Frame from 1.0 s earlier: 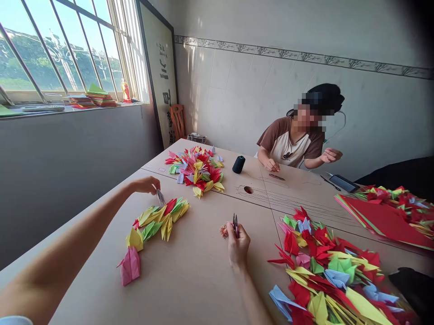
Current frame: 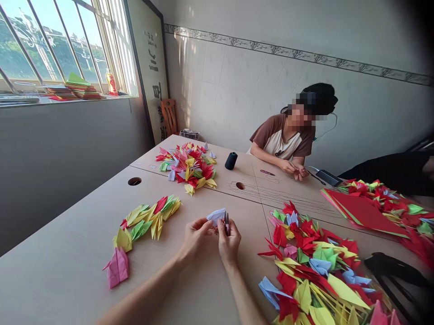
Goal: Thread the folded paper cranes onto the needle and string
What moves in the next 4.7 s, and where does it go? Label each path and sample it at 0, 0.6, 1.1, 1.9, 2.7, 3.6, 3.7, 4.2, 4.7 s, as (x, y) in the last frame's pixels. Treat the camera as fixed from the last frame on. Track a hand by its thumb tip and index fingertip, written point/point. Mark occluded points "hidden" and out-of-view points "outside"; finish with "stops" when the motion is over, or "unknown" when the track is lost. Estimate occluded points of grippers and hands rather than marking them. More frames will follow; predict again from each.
pale blue paper crane: (216, 216) (209, 215) (208, 218) (207, 220) (206, 223) (209, 219) (209, 218) (204, 214) (207, 215)
small dark thread snips: (227, 223) (222, 224) (220, 225) (219, 225) (217, 224) (221, 223) (221, 223) (217, 223) (222, 223)
left hand: (213, 221)/(215, 221) (208, 218)/(209, 219) (208, 219)/(211, 222) (209, 220)/(211, 223) (210, 220)/(211, 226) (212, 222)/(213, 224) (211, 221)/(213, 225) (202, 214)/(202, 209) (207, 219)/(201, 217)

